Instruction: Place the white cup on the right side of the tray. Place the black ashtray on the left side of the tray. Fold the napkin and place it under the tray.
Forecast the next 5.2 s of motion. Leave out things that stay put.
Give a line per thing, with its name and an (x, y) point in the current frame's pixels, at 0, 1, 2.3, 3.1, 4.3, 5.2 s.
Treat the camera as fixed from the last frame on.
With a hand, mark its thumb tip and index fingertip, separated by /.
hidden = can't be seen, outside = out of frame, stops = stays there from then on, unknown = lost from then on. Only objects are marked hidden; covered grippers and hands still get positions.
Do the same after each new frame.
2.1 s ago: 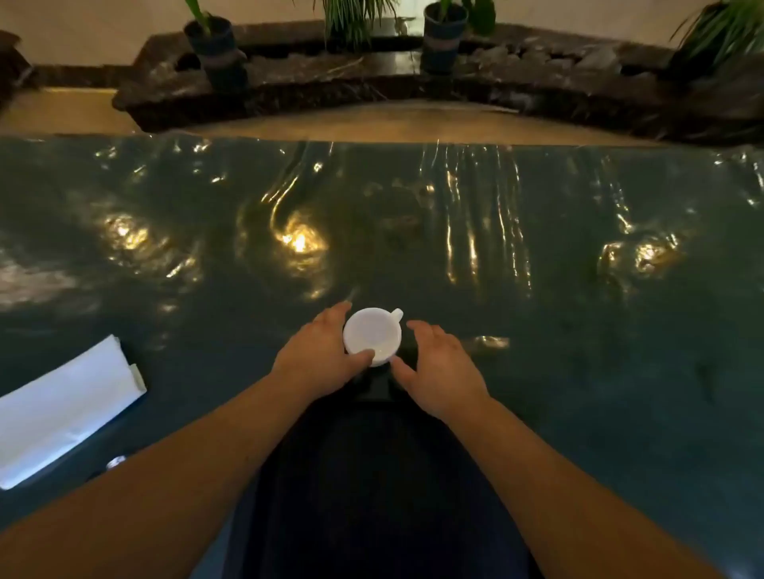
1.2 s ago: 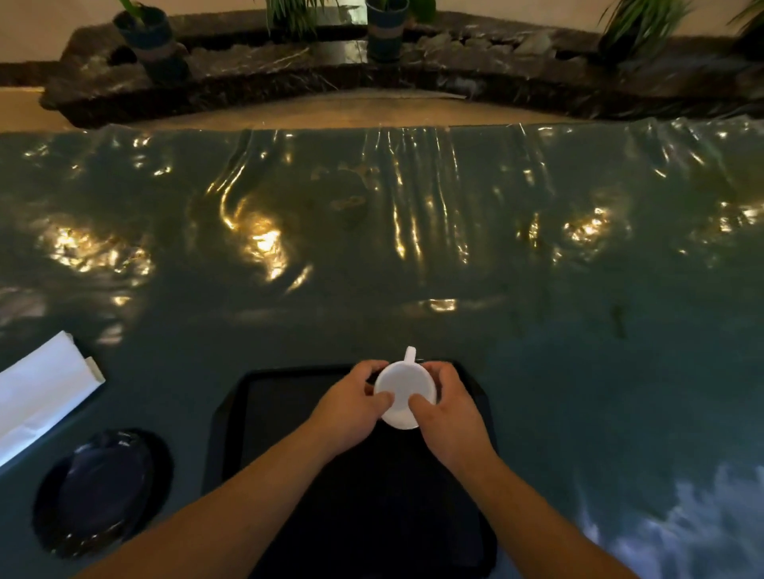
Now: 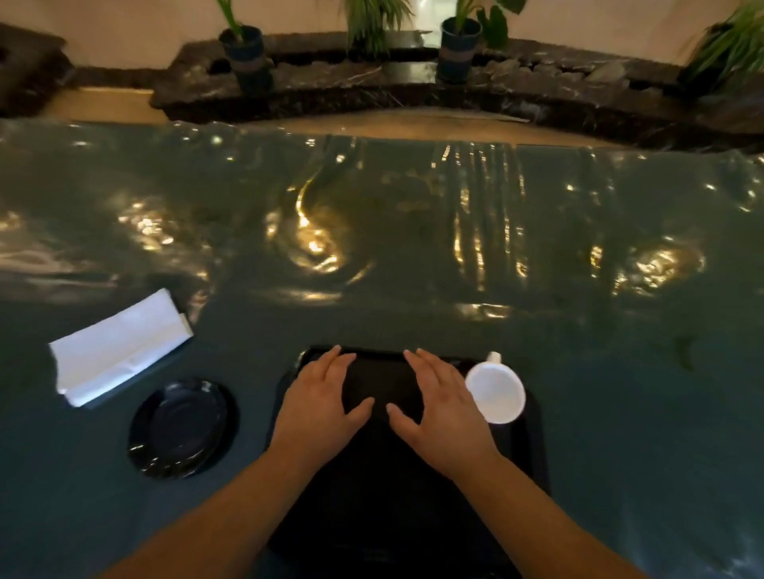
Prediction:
round black ashtray: (180, 427) (177, 428) (358, 416) (339, 387) stops
white cloth napkin: (121, 346) (121, 346) (121, 346) (121, 346) (127, 359) (278, 299)
left hand: (371, 398)/(350, 352) (142, 453)/(116, 425) (348, 458)/(339, 394) (218, 412)/(199, 378) (71, 397)/(46, 383) (211, 310)/(232, 274)
right hand: (389, 404)/(409, 347) (168, 430)/(209, 379) (358, 464)/(383, 381) (240, 421)/(256, 357) (170, 353)/(175, 326) (351, 291)/(341, 259)

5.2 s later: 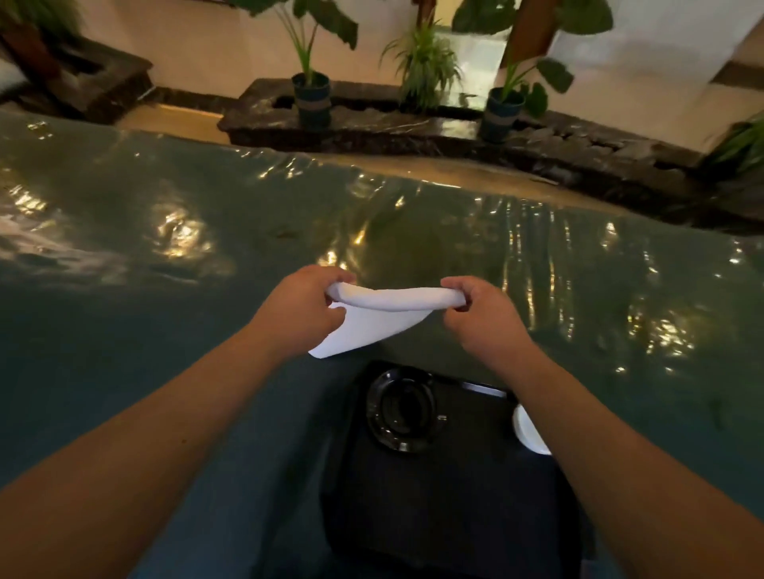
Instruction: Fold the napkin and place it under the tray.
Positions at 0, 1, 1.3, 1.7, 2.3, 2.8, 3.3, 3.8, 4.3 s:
white cloth napkin: (380, 312) (449, 453) (441, 433) (440, 431) (430, 521) (428, 501) (416, 514) (400, 526) (400, 526)
left hand: (336, 312)/(355, 284) (419, 465)/(412, 464) (423, 389)/(418, 391) (417, 487)/(420, 439) (419, 558)/(411, 546) (432, 542)/(433, 508) (419, 541)/(416, 509) (406, 472)/(400, 423) (409, 447)/(403, 408)
right hand: (448, 312)/(440, 284) (536, 487)/(541, 494) (526, 412)/(524, 416) (483, 512)/(487, 471) outside (488, 533)/(479, 493) (472, 564)/(469, 515) (435, 512)/(432, 453) (426, 474)/(425, 433)

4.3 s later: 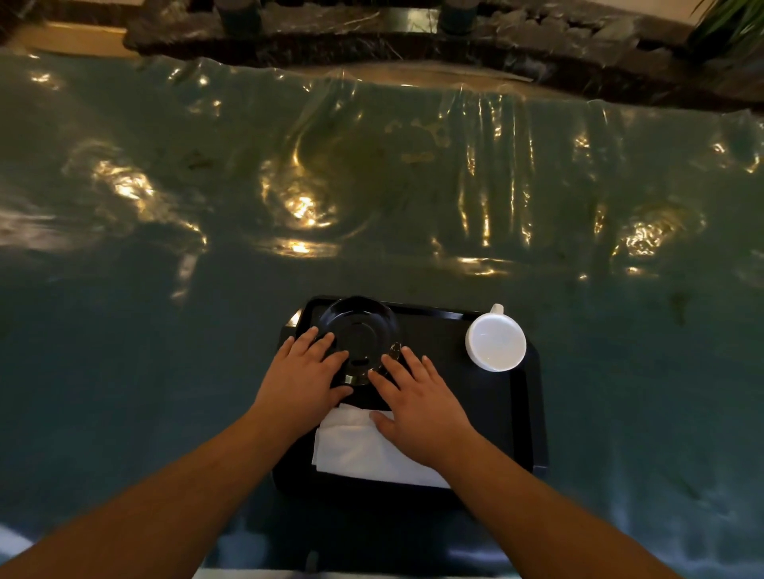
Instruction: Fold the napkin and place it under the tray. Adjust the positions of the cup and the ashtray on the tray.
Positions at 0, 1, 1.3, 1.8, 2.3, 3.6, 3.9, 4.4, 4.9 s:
white cup: (495, 341) (495, 341) (495, 341) (495, 341) (499, 340) (508, 333) (506, 331) (484, 328) (467, 326)
round black ashtray: (358, 339) (397, 341) (400, 343) (404, 344) (397, 331) (397, 331) (397, 331) (426, 340) (404, 342)
left hand: (352, 384)/(346, 344) (384, 386)/(376, 346) (388, 387)/(380, 348) (401, 386)/(388, 346) (476, 330)/(460, 308) (494, 347)/(479, 331) (479, 328)/(473, 303) (445, 377)/(412, 304) (418, 389)/(381, 309)
right hand: (370, 409)/(371, 367) (403, 412)/(401, 372) (409, 412)/(408, 373) (414, 412)/(413, 367) (517, 364)/(524, 358) (522, 345)/(531, 325) (540, 341)/(546, 315) (475, 353)/(510, 303) (452, 352)/(489, 305)

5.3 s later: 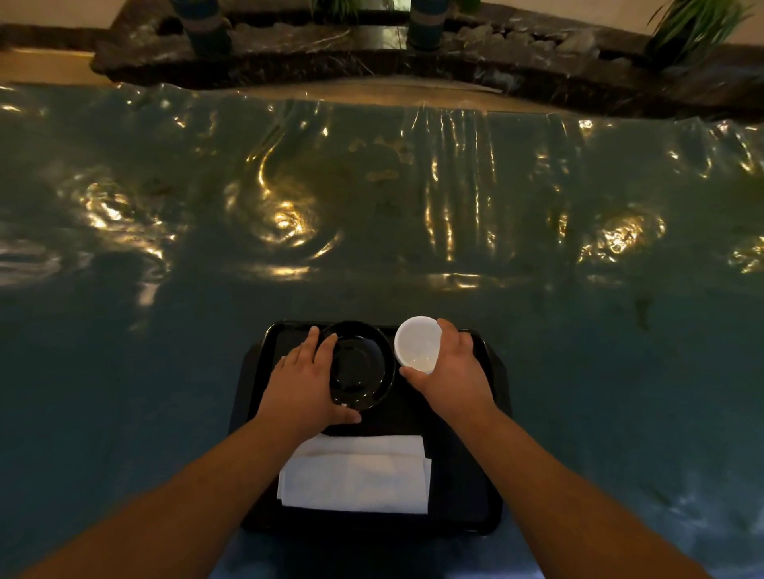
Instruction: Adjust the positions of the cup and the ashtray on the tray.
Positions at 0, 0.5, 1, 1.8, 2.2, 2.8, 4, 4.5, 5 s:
white cloth napkin: (356, 474) (356, 474) (365, 470) (365, 467) (369, 455) (370, 436) (364, 424) (364, 426) (360, 428)
left hand: (362, 415)/(330, 329) (353, 411)/(332, 333) (331, 489)/(331, 467) (329, 494)/(332, 463) (333, 487)/(333, 451) (335, 470)/(333, 429) (326, 451)/(316, 430) (308, 442)/(306, 431) (304, 448)/(297, 442)
right hand: (402, 371)/(439, 324) (396, 376)/(438, 325) (393, 493)/(389, 451) (396, 506)/(395, 457) (401, 488)/(400, 441) (404, 462)/(403, 417) (404, 450)/(395, 407) (406, 465)/(401, 423) (410, 457)/(399, 424)

